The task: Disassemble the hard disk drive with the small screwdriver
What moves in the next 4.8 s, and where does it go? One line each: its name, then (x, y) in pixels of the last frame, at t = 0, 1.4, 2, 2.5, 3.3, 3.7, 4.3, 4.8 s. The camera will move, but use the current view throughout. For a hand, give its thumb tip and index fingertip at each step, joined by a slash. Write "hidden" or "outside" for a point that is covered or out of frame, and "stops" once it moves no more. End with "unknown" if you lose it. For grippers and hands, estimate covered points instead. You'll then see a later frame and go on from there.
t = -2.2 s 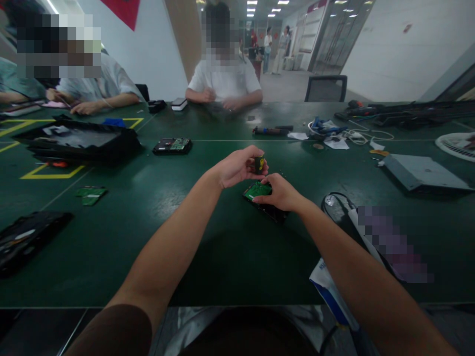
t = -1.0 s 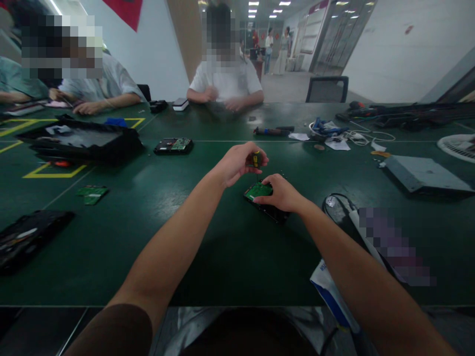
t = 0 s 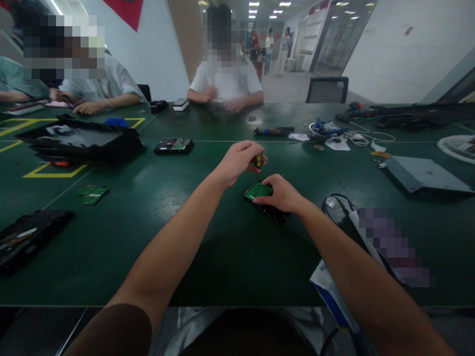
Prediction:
left hand: (263, 148)/(264, 152) (269, 146)/(268, 153) (273, 151)/(270, 154) (271, 150)/(267, 150) (271, 148)/(269, 153) stops
right hand: (255, 200)/(262, 184) (257, 199)/(263, 184) (257, 199)/(263, 184) (258, 194)/(263, 185) (258, 195)/(263, 185) (259, 192)/(263, 184) (262, 188)/(264, 184) (262, 188)/(264, 185)

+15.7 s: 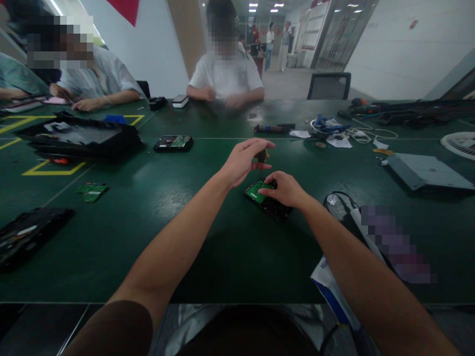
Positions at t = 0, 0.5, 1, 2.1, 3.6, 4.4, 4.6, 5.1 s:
small black and yellow screwdriver: (262, 158) (261, 158) (260, 158) (262, 158) (261, 145) (301, 159) (297, 167) (292, 175)
left hand: (268, 142)/(272, 147) (266, 142)/(271, 147) (267, 141)/(269, 149) (270, 160)/(275, 149) (269, 147)/(273, 131) (272, 185)/(269, 169) (267, 185)/(267, 173) (257, 181)/(262, 179)
right hand: (260, 190)/(266, 184) (260, 190)/(265, 184) (260, 190)/(266, 184) (260, 190)/(265, 184) (275, 164)/(277, 158) (294, 157)/(301, 155) (291, 167)/(294, 164) (288, 174)/(289, 173)

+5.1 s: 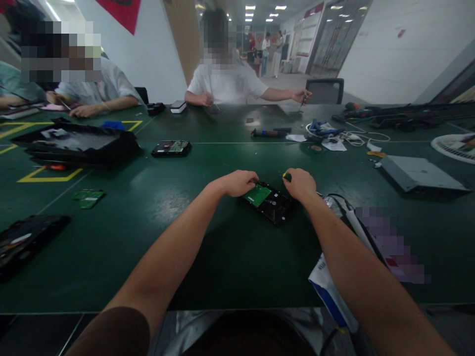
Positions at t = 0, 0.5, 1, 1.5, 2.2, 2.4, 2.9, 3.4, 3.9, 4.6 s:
small black and yellow screwdriver: (289, 178) (286, 178) (280, 181) (275, 184) (269, 192) (269, 192) (271, 192) (270, 192) (268, 194) (270, 190)
left hand: (254, 184)/(259, 182) (255, 182)/(257, 177) (258, 212)/(260, 186) stops
right hand: (285, 178)/(286, 176) (285, 179)/(286, 177) (274, 181)/(276, 181) (269, 186)/(270, 185) (263, 196)/(264, 197) (263, 197)/(265, 198) (264, 195)/(265, 196) (263, 197)/(264, 197) (261, 198)/(261, 198) (264, 194)/(264, 194)

